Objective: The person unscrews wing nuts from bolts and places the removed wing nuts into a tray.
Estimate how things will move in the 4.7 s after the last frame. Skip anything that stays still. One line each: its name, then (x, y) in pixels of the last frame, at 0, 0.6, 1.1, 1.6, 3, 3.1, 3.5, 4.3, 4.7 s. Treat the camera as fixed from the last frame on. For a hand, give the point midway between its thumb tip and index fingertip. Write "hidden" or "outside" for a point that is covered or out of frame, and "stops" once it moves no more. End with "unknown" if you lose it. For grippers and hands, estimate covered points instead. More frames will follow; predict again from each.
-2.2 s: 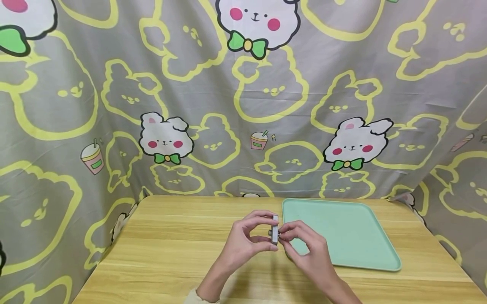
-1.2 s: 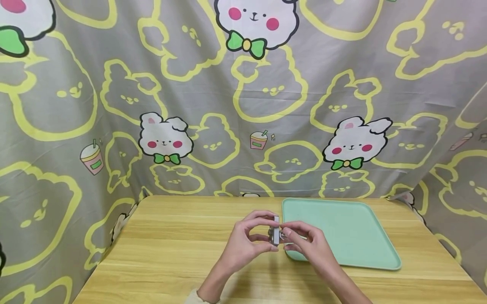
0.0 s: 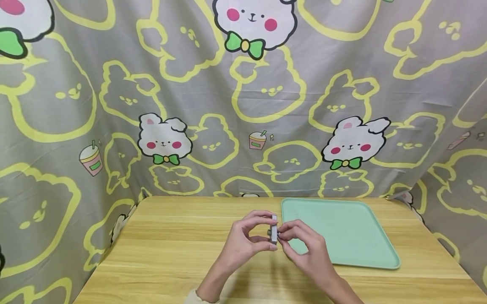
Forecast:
right hand: (281, 243) (281, 238) (282, 232) (281, 237) (280, 242) (279, 241) (285, 227) (282, 235) (281, 237)

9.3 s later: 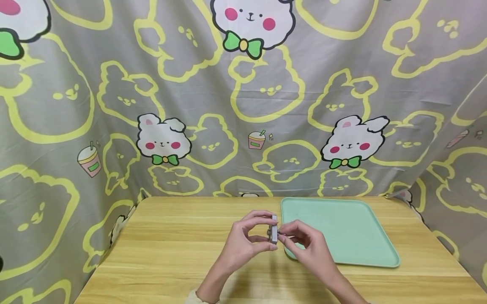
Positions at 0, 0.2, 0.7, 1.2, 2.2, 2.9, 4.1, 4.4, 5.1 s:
right hand: (280, 238) (281, 241) (281, 243) (284, 227) (282, 235) (280, 242) (282, 232) (281, 235) (282, 240)

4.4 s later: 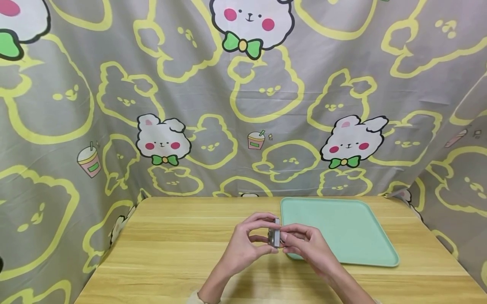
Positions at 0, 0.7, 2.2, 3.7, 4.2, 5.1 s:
left hand: (281, 240) (278, 235) (281, 240) (274, 233) (277, 236) (278, 235)

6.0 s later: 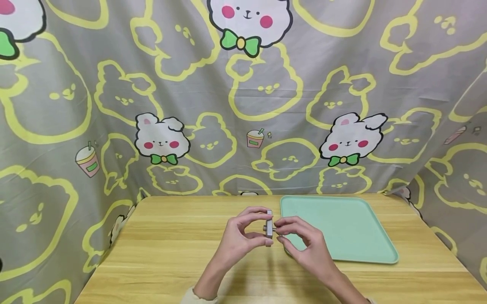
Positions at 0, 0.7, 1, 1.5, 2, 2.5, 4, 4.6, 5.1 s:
left hand: (273, 231) (280, 238) (281, 238) (276, 234) (274, 233) (273, 232) (275, 233) stops
right hand: (278, 238) (280, 231) (280, 233) (279, 235) (280, 240) (284, 233) (279, 239) (279, 240) (282, 227)

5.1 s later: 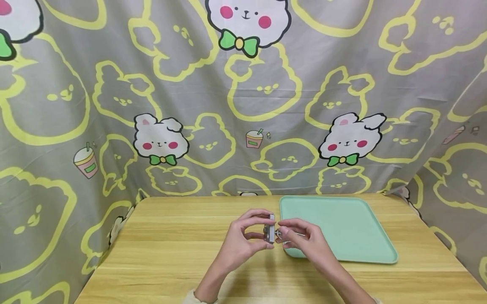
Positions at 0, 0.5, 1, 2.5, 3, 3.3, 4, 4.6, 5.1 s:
right hand: (281, 227) (279, 233) (280, 234) (282, 228) (281, 233) (280, 234) (279, 240) (283, 226) (280, 233)

